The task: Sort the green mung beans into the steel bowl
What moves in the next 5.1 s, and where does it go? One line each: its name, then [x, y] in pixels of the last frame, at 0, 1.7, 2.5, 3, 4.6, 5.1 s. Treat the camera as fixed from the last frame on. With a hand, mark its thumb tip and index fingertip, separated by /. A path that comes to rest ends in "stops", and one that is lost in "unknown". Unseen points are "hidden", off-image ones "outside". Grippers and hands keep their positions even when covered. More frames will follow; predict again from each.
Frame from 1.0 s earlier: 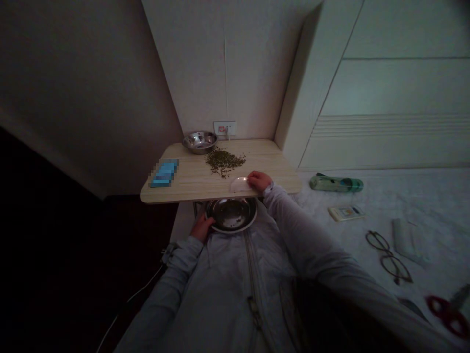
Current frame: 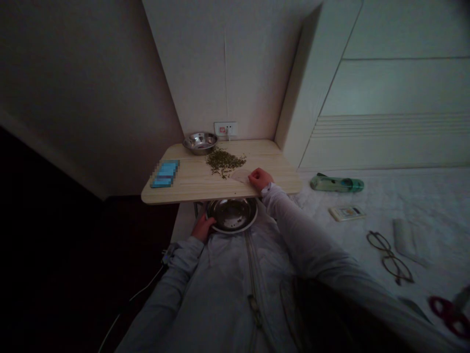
clear plastic lid: [241, 176] [243, 185] [245, 184] [245, 187] [238, 175] [236, 177]
right hand: [249, 177]/[251, 178] [251, 183]/[251, 182] [252, 182]/[253, 181] [252, 183]/[253, 183] [248, 174]/[244, 171] [247, 175]/[245, 175]

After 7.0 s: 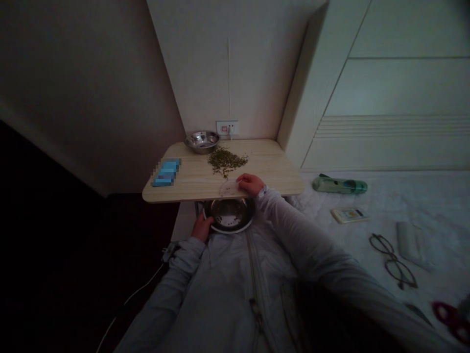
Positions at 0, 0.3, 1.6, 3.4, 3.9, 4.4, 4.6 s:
clear plastic lid: [229, 187] [229, 188] [241, 182] [240, 182] [237, 180] stops
right hand: [240, 185]/[236, 183] [239, 186]/[235, 183] [250, 182]/[249, 180] [249, 180]/[248, 179] [246, 179]/[246, 180] stops

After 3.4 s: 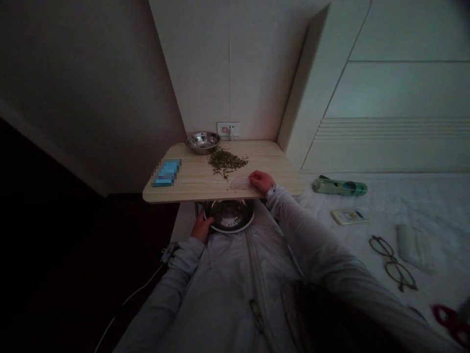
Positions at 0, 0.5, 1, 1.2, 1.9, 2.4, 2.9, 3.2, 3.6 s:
clear plastic lid: [240, 182] [238, 181] [237, 182] [236, 183] [237, 179] [247, 174] [243, 181] [240, 186] [240, 189]

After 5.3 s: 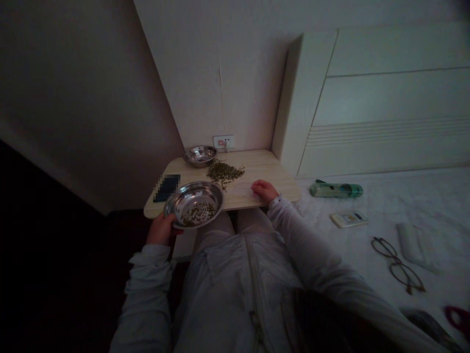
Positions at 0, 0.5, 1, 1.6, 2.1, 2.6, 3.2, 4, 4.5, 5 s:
steel bowl: [194, 205] [198, 198] [198, 198] [197, 200] [171, 266] [213, 232] [233, 225] stops
clear plastic lid: [244, 193] [242, 190] [242, 188] [245, 186] [246, 186] [247, 184] [246, 178] [235, 178] [233, 184] [229, 183]
left hand: [178, 218]/[179, 212] [162, 193]/[165, 186] [163, 181]/[161, 182] [187, 214]/[188, 212] [161, 243]/[162, 243] [197, 241]/[203, 236] [224, 236]/[219, 218] [219, 237]/[220, 224] stops
right hand: [251, 188]/[253, 188] [251, 188]/[253, 188] [249, 187]/[252, 188] [252, 184]/[255, 186] [253, 184]/[255, 185] [253, 182]/[255, 183] [255, 181]/[255, 179] [245, 182]/[242, 178] [242, 185]/[239, 179] [238, 183]/[235, 178]

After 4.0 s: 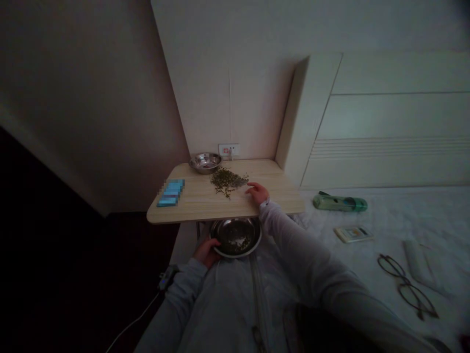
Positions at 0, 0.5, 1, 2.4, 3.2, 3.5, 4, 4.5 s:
clear plastic lid: [240, 185] [237, 192] [233, 190] [231, 202] [235, 204] [235, 204] [231, 207] [235, 199]
right hand: [249, 190]/[247, 186] [246, 193]/[243, 187] [242, 191]/[239, 186] [242, 201]/[237, 196] [247, 202]/[242, 199] [247, 202]/[241, 199] [241, 206]/[238, 203] [243, 199]/[243, 199]

